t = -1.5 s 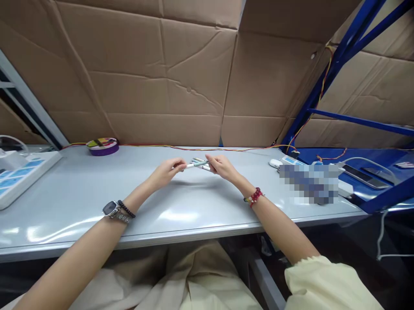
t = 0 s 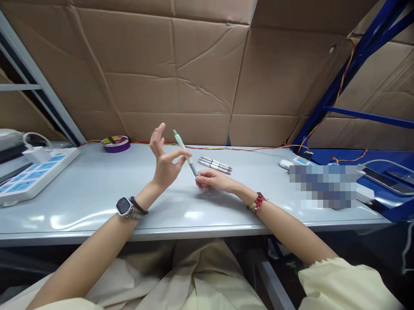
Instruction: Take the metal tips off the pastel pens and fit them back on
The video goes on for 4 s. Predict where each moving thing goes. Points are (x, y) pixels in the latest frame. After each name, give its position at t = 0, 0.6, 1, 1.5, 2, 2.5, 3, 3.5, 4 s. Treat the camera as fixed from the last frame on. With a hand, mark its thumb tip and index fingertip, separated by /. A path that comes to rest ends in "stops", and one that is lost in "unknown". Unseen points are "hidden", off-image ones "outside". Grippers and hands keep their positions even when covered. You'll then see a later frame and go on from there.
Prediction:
pastel green pen: (186, 153) (161, 158) (157, 157) (179, 158) (207, 149) (213, 161) stops
left hand: (186, 154)/(188, 157) (138, 137)/(157, 158) (134, 139)/(149, 155) (164, 142)/(177, 161) (190, 154)/(190, 150) (196, 162)/(196, 164) stops
right hand: (196, 179)/(201, 187) (203, 166)/(205, 174) (207, 162)/(208, 172) (189, 176)/(189, 174) (214, 161)/(209, 161) (217, 164)/(218, 165) (224, 163)/(225, 161) (224, 165)/(225, 163) (224, 166)/(224, 170)

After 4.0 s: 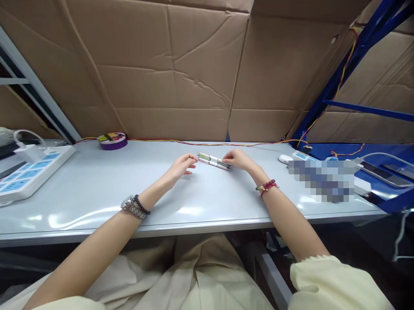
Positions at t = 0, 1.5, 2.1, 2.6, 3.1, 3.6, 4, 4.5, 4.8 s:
pastel green pen: (213, 158) (198, 172) (187, 167) (186, 168) hidden hidden hidden hidden hidden
pastel pink pen: (213, 164) (198, 181) (187, 173) (187, 174) (188, 170) stops
pastel yellow pen: (213, 161) hidden (184, 164) (179, 169) stops
left hand: (198, 159)/(198, 163) (205, 173)/(204, 158) (193, 172)/(192, 159) (195, 173)/(193, 172) (201, 169)/(198, 168) (197, 165)/(196, 173) (199, 170)/(195, 172) (197, 173)/(196, 169) (197, 169)/(194, 170)
right hand: (224, 162)/(224, 166) (207, 162)/(203, 157) (205, 168)/(204, 168) (207, 162)/(206, 167) (204, 157)/(210, 167) (201, 162)/(202, 169) (202, 162)/(209, 175) (205, 159)/(209, 175) (202, 163)/(199, 167)

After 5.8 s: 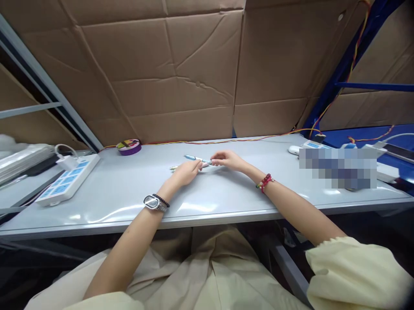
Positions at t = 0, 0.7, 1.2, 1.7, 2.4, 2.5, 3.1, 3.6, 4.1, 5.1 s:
metal pen tip: hidden (212, 163) (212, 162) (213, 161) (223, 159) hidden hidden hidden hidden hidden
left hand: (205, 167)/(202, 170) (203, 163)/(201, 171) (205, 166)/(203, 169) (204, 161)/(209, 162) (203, 162)/(207, 162) (203, 162)/(207, 162) (203, 161)/(208, 161) (204, 162)/(209, 163) (202, 160)/(208, 160) (200, 166)/(202, 165)
right hand: (212, 163)/(211, 164) (213, 162)/(211, 165) (213, 163)/(211, 163) (214, 158)/(211, 160) (223, 161)/(217, 156) (217, 160)/(213, 157) (211, 156)/(211, 157) (211, 162)/(210, 163) (211, 159)/(210, 161) (215, 164)/(216, 164)

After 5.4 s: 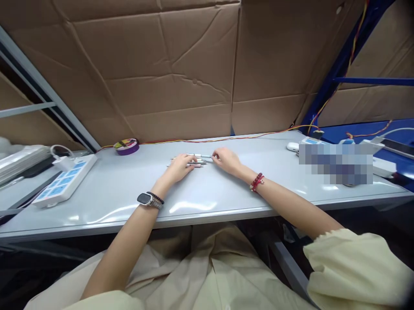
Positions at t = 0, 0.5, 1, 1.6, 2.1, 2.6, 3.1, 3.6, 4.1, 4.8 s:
pastel blue pen: (198, 156) (203, 152) (196, 160) (194, 161) (189, 162) (188, 162) (188, 163) (189, 164) (187, 170) (187, 170)
metal pen tip: hidden (220, 146) (213, 155) (211, 155) (218, 151) hidden hidden hidden hidden hidden
left hand: (196, 165)/(198, 164) (199, 158)/(197, 150) (198, 158)/(200, 161) (200, 163)/(207, 155) (199, 162)/(207, 155) (196, 161)/(204, 156) (199, 164)/(207, 158) (198, 166)/(197, 164) (197, 164)/(197, 157) (202, 161)/(202, 163)
right hand: (214, 156)/(214, 160) (219, 140)/(225, 151) (212, 155)/(213, 159) (212, 156)/(211, 157) (218, 151)/(218, 152) unknown

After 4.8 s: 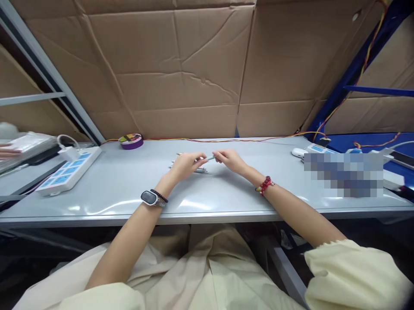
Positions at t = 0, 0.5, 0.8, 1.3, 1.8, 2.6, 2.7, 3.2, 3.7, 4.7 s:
pastel green pen: (197, 163) (196, 162) (194, 164) (193, 165) (190, 164) (182, 164) (183, 164) (187, 165) (191, 167) (192, 169)
metal pen tip: (214, 158) (213, 157) (210, 158) (210, 159) (208, 159) (234, 158) (235, 158) (235, 158) (235, 158) hidden
left hand: (206, 160)/(206, 162) (208, 162)/(206, 162) (204, 158)/(204, 166) (209, 162)/(202, 169) (205, 159)/(201, 168) (201, 156)/(189, 168) (202, 157)/(191, 168) (204, 161)/(199, 170) (200, 164)/(198, 163) (205, 157)/(203, 159)
right hand: (212, 152)/(218, 162) (211, 154)/(218, 166) (211, 159)/(211, 157) (209, 158)/(211, 165) (208, 161)/(207, 160) (231, 158)/(231, 157) (232, 157)/(231, 155) (209, 160)/(208, 163) (208, 158)/(205, 156) (212, 147)/(219, 161)

